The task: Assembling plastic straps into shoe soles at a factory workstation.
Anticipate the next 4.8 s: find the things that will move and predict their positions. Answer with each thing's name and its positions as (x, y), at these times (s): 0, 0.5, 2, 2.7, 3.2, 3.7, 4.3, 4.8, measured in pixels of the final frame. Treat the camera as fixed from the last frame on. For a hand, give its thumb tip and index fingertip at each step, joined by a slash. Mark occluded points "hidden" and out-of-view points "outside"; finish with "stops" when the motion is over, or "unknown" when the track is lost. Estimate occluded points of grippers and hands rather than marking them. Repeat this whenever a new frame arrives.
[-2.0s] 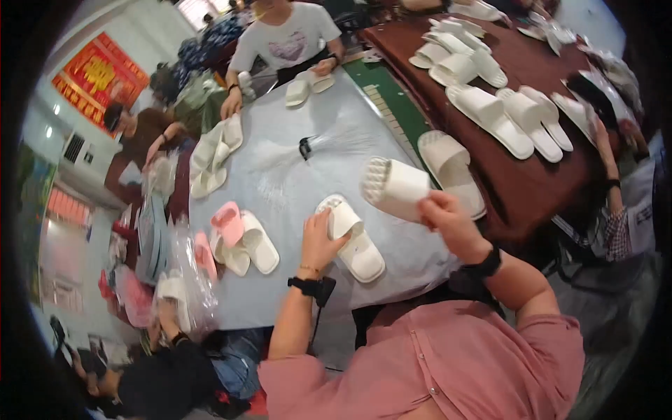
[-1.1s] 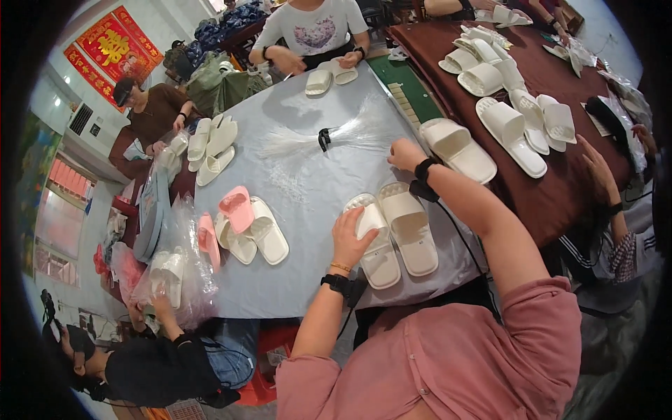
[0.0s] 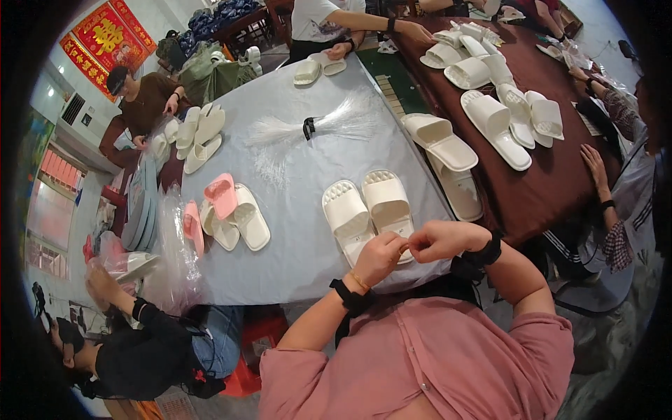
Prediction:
thin clear plastic tie: (406, 245) (370, 246) (395, 269) (394, 268) (398, 265) (352, 222) (400, 248) (405, 254)
left hand: (405, 248)/(406, 242) (341, 249)/(353, 248) (375, 251)/(368, 275) (372, 251)/(366, 276) (376, 249)/(369, 273) (324, 218)/(330, 231) (388, 256)/(387, 245) (391, 257)/(392, 253)
right hand: (420, 260)/(418, 259) (399, 254)/(401, 256) (419, 282)/(428, 284) (417, 283)/(428, 284) (421, 279)/(430, 281) (377, 225)/(384, 229) (419, 251)/(426, 255) (420, 257)/(426, 260)

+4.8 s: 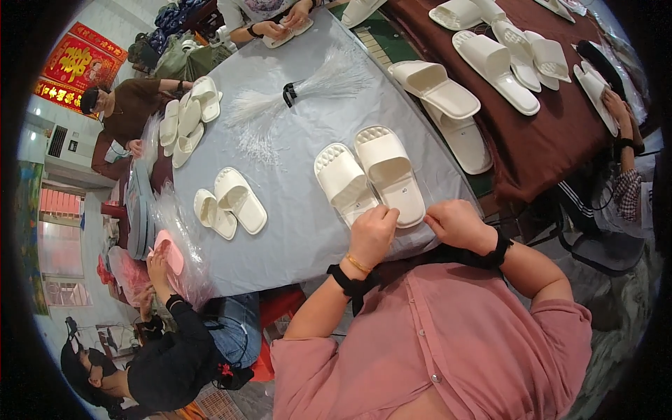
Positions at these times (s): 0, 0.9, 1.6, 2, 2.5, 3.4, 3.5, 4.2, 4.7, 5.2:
thin clear plastic tie: (411, 216) (345, 183) (346, 151) (352, 143) (344, 140) (346, 146) stops
left hand: (395, 221)/(396, 217) (311, 179)/(312, 184) (312, 162)/(310, 164) (317, 155)/(316, 155) (324, 150)/(324, 149) (341, 151)/(342, 152) stops
right hand: (427, 218)/(434, 221) (384, 185)/(380, 176) (377, 129)/(377, 128) (381, 111)/(383, 113) (363, 119)/(361, 115) (351, 142)/(349, 139) (351, 142)/(349, 140) stops

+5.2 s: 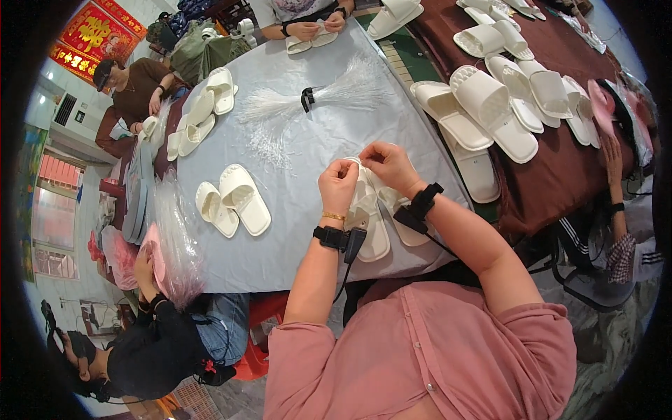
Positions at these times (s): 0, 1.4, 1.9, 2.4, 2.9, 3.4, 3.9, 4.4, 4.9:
white slipper: (369, 215) (369, 215) (369, 215) (369, 215) (369, 215) (369, 215) (369, 215) (208, 217) (223, 231)
white slipper: (397, 210) (397, 210) (397, 210) (397, 210) (397, 210) (397, 210) (397, 210) (224, 180) (214, 175)
left hand: (355, 164)/(356, 165) (355, 163)/(356, 164) (354, 165)/(355, 167) (353, 162)/(355, 166) (352, 166)/(354, 169) (352, 167)/(355, 170) (330, 155)/(333, 156) (162, 166)/(157, 163) (368, 211)/(365, 199)
right hand: (364, 162)/(364, 158) (364, 162)/(365, 159) (363, 164)/(362, 161) (361, 162)/(360, 162) (360, 166)/(359, 163) (361, 168)/(360, 164) (387, 147)/(381, 138) (477, 144)/(479, 115) (474, 131)/(475, 128)

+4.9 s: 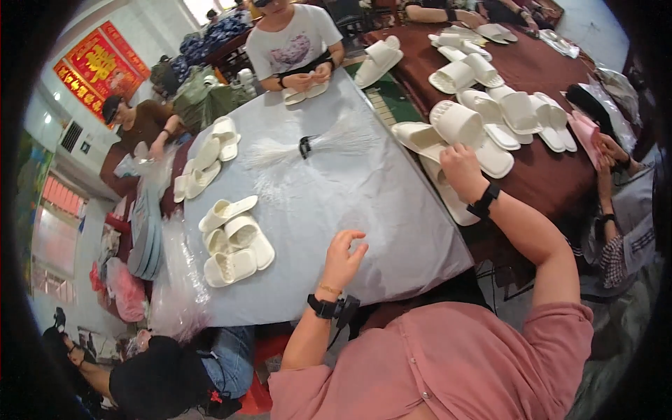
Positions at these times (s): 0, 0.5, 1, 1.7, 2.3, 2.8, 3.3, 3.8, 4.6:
white slipper: (420, 141) (407, 145) (342, 229) (353, 232) (347, 237) stops
white slipper: (471, 136) (439, 116) (359, 191) (384, 205) (381, 216) (381, 215) (383, 221) stops
thin clear plastic tie: hidden hidden hidden hidden hidden (280, 211) (307, 253) (350, 270) (350, 251)
left hand: (362, 243)/(358, 234) (385, 243)/(364, 214) (350, 233)/(310, 218) (325, 242)/(325, 220) (292, 209)/(285, 215) (293, 216)/(288, 218) (302, 256)/(302, 263) (349, 277)/(353, 285) (331, 255)/(339, 253)
right hand: (450, 161)/(451, 158) (475, 136)/(469, 116) (421, 219)/(404, 206) (406, 258)/(397, 229) (406, 267)/(395, 243) (405, 268)/(395, 243) (409, 258)/(401, 236) (359, 268)/(353, 263) (431, 227)/(429, 207)

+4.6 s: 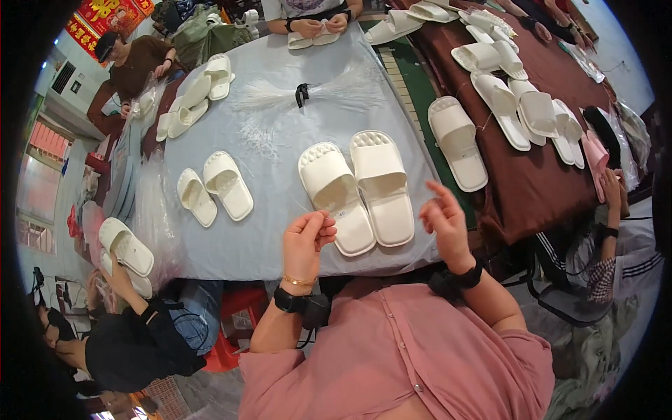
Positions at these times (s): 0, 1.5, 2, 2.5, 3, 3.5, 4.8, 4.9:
thin clear plastic tie: (337, 214) (346, 186) (354, 160) (340, 155) (347, 153) (345, 143) (342, 150) (344, 149)
left hand: (316, 215)/(325, 214) (315, 184)/(318, 198) (302, 155)/(300, 170) (299, 156)/(296, 169) (299, 150)/(297, 153) (335, 146)/(339, 142) (337, 152)/(338, 151) (339, 151)/(340, 151)
right hand: (430, 206)/(430, 184) (380, 190)/(383, 190) (409, 152)/(409, 153) (384, 143)/(396, 142) (398, 132)/(400, 130) (354, 137)/(352, 142) (348, 148)/(345, 149) (349, 149)/(347, 149)

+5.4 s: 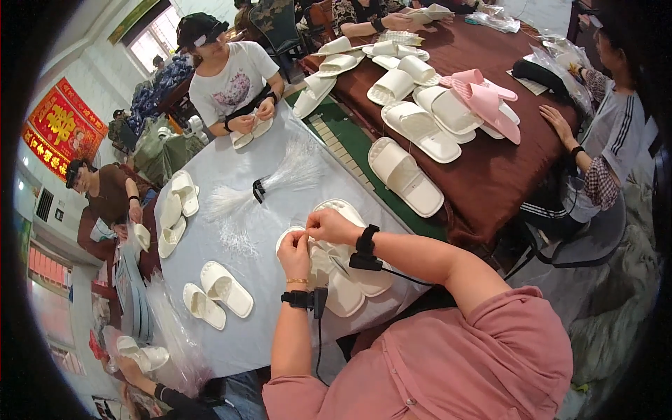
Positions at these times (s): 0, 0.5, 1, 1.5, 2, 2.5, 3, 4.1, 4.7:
white slipper: (334, 281) (334, 281) (213, 323) (213, 329) stops
white slipper: (357, 257) (357, 257) (209, 280) (205, 272) stops
white slipper: (419, 136) (419, 136) (419, 136) (390, 123) (323, 240) (319, 274) stops
white slipper: (422, 127) (422, 127) (409, 117) (393, 111) (321, 174) (353, 226) (350, 231) (355, 243) (355, 243)
thin clear plastic tie: (307, 233) (276, 247) (160, 270) hidden hidden hidden hidden hidden hidden
thin clear plastic tie: hidden hidden hidden hidden hidden hidden (245, 250) (338, 304) (331, 299)
left hand: (304, 234)/(306, 235) (267, 245)/(269, 244) (147, 266)/(148, 264) (291, 284)/(281, 273) (341, 265)/(298, 250) (287, 270)/(280, 264) (251, 255)/(250, 256) (338, 313)/(336, 317) (312, 292)/(314, 301)
right hand: (310, 231)/(311, 229) (342, 189)/(343, 191) (413, 157)/(416, 129) (404, 131)/(406, 124) (342, 198)/(349, 185) (361, 262)/(358, 243) (359, 268)/(355, 250) (353, 311)/(338, 301) (351, 311)/(356, 324)

